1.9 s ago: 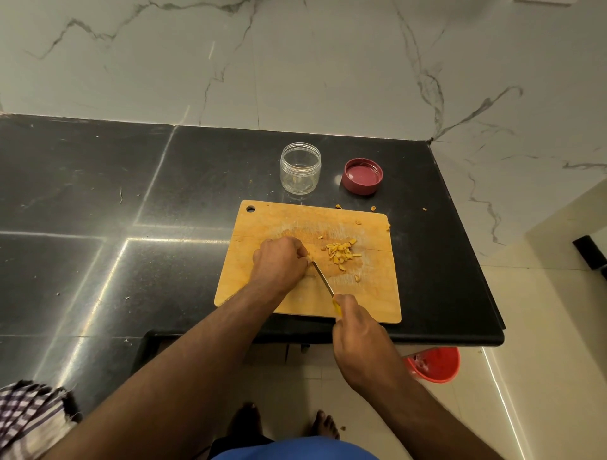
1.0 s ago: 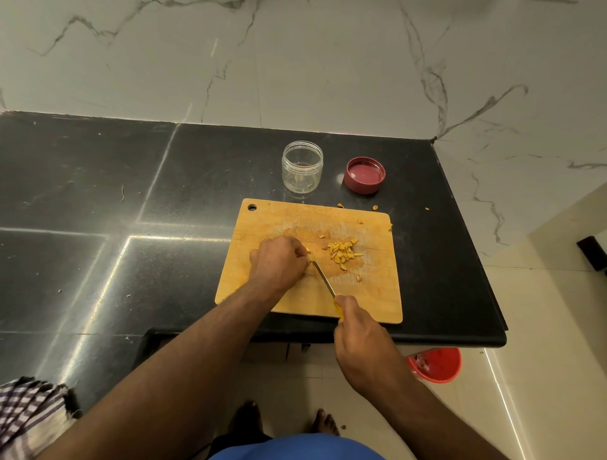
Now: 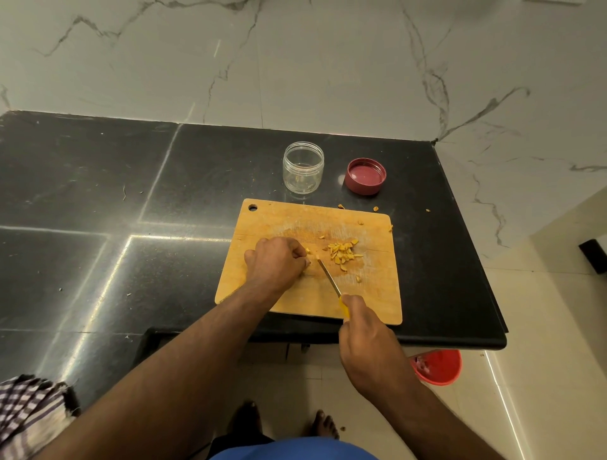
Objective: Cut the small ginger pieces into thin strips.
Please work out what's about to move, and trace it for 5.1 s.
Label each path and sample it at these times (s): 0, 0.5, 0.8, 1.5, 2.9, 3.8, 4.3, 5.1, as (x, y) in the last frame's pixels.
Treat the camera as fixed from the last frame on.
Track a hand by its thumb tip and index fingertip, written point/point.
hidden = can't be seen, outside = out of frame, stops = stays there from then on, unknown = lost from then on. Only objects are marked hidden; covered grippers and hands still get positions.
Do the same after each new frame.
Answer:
yellow-handled knife: (337, 290) (324, 281) (328, 289) (321, 280) (341, 286) (322, 283) (352, 283) (334, 289)
left hand: (305, 255)/(304, 253) (302, 254)/(303, 255) (304, 254)/(302, 256) (300, 252)/(300, 258) (288, 249)/(293, 247) (258, 252)/(262, 242) (257, 248)/(261, 239) (265, 246)/(261, 245)
right hand: (342, 317)/(336, 297) (329, 301)/(323, 284) (333, 314)/(327, 297) (327, 299)/(320, 285) (346, 313)/(340, 290) (328, 307)/(325, 282) (355, 311)/(354, 287) (340, 316)/(337, 291)

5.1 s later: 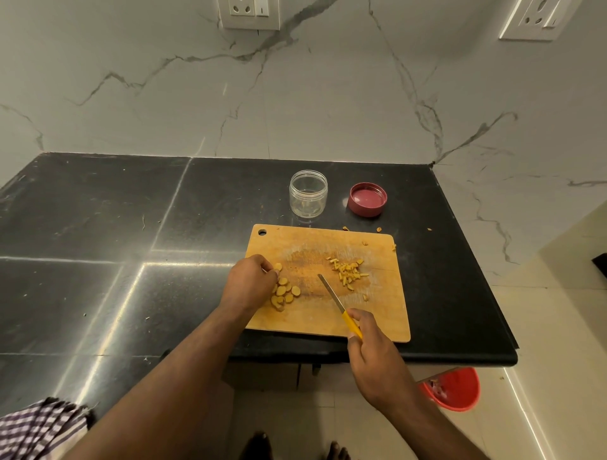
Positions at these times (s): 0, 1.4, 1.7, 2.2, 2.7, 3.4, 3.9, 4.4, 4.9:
yellow-handled knife: (341, 307) (334, 303) (332, 302) (341, 303) (329, 302) (330, 302) (345, 310) (328, 302) (342, 309)
ginger slice: (277, 267) (317, 282) (317, 282) (316, 282) stops
left hand: (274, 268)/(271, 267) (312, 279)/(313, 275) (312, 278)/(313, 281) (310, 278)/(312, 277) stops
right hand: (348, 333)/(345, 309) (340, 327)/(335, 298) (336, 329)/(330, 303) (345, 330)/(339, 302) (335, 328)/(328, 305) (335, 325)/(329, 300) (348, 338)/(342, 313) (333, 324)/(326, 301) (346, 334)/(340, 307)

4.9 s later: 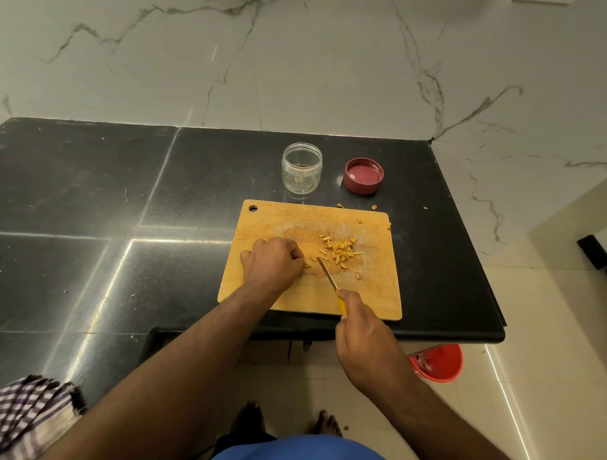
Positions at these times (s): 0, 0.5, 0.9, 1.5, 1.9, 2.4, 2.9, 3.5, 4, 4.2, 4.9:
yellow-handled knife: (335, 287) (326, 292) (326, 293) (337, 282) (322, 282) (331, 287) (320, 282) (324, 285) (325, 293) (337, 289) (329, 298)
left hand: (299, 253)/(301, 255) (298, 255)/(299, 256) (299, 254)/(299, 255) (300, 254)/(299, 255) (300, 253)/(300, 255) (300, 254)/(300, 256) (299, 254)/(299, 256) (272, 245)/(281, 244) (263, 250)/(271, 245) (260, 249)/(267, 244) (275, 243)/(274, 243)
right hand: (339, 313)/(333, 286) (331, 317)/(325, 290) (334, 316)/(327, 290) (342, 308)/(334, 283) (327, 304)/(320, 280) (336, 314)/(330, 286) (325, 305)/(319, 281) (329, 310)/(323, 282) (332, 317)/(324, 290) (342, 313)/(336, 288) (340, 319)/(332, 293)

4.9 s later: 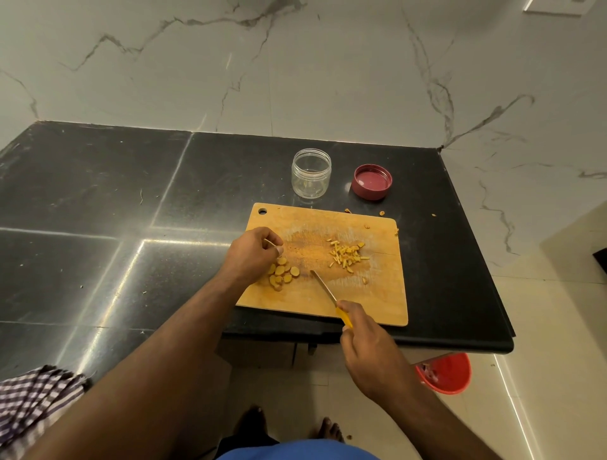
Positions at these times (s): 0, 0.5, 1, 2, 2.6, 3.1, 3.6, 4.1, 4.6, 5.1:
yellow-handled knife: (335, 301) (345, 289) (343, 291) (334, 282) (332, 283) (341, 282) (329, 280) (340, 284) stops
ginger slice: (279, 249) (307, 261) (307, 261) (316, 261) stops
left hand: (283, 245)/(282, 245) (303, 252)/(305, 249) (301, 258)/(307, 249) (314, 261)/(312, 258) stops
right hand: (345, 322)/(337, 296) (352, 314)/(344, 289) (348, 315)/(344, 291) (339, 304)/(334, 278) (337, 309)/(331, 287) (346, 304)/(340, 279) (336, 305)/(328, 281) (345, 309)/(340, 283) (342, 311)/(338, 283) (346, 302)/(339, 279)

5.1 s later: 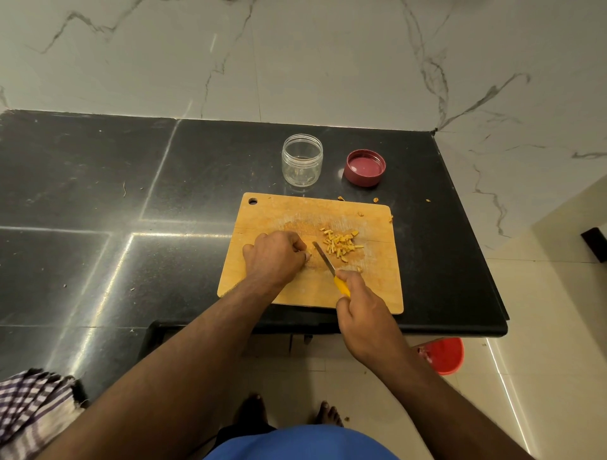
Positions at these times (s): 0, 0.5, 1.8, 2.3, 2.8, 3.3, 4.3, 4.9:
yellow-handled knife: (333, 271) (324, 272) (338, 277) (322, 272) (337, 275) (319, 272) (319, 274) (327, 277)
left hand: (306, 249)/(303, 247) (304, 248)/(304, 249) (303, 248)/(301, 250) (301, 249)/(302, 252) (302, 248)/(301, 250) (299, 248)/(300, 251) (299, 248)/(298, 251) (277, 241)/(286, 237)
right hand: (341, 293)/(333, 269) (332, 296)/(324, 271) (345, 304)/(337, 276) (328, 292)/(321, 266) (343, 298)/(335, 272) (325, 292)/(318, 268) (325, 296)/(319, 272) (333, 301)/(325, 274)

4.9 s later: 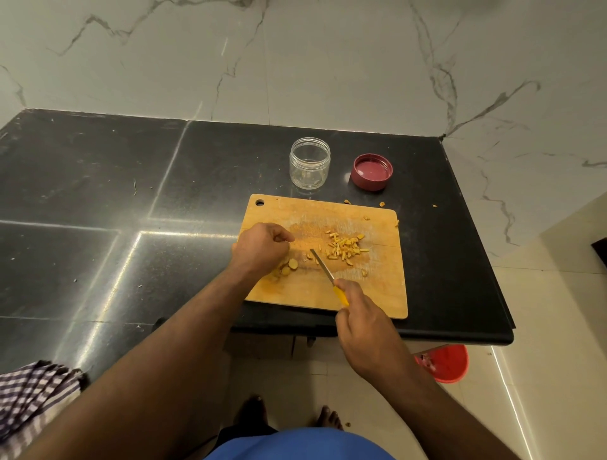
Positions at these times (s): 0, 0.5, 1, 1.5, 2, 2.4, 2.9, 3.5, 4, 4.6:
ginger slice: (293, 264) (293, 264) (293, 264) (293, 264) (293, 262) (306, 247) (309, 252) stops
left hand: (283, 242)/(292, 239) (279, 247)/(287, 241) (272, 246)/(284, 242) (295, 261)/(295, 253) (296, 260)/(298, 257) (304, 240)/(307, 238) (305, 246)/(305, 243) stops
right hand: (337, 303)/(329, 276) (341, 312)/(332, 286) (351, 304)/(343, 278) (345, 305)/(337, 281) (344, 303)/(336, 280) (346, 297)/(339, 273) (342, 292)/(336, 267) (334, 295)/(328, 266) (335, 303)/(328, 279) (332, 294)/(326, 268)

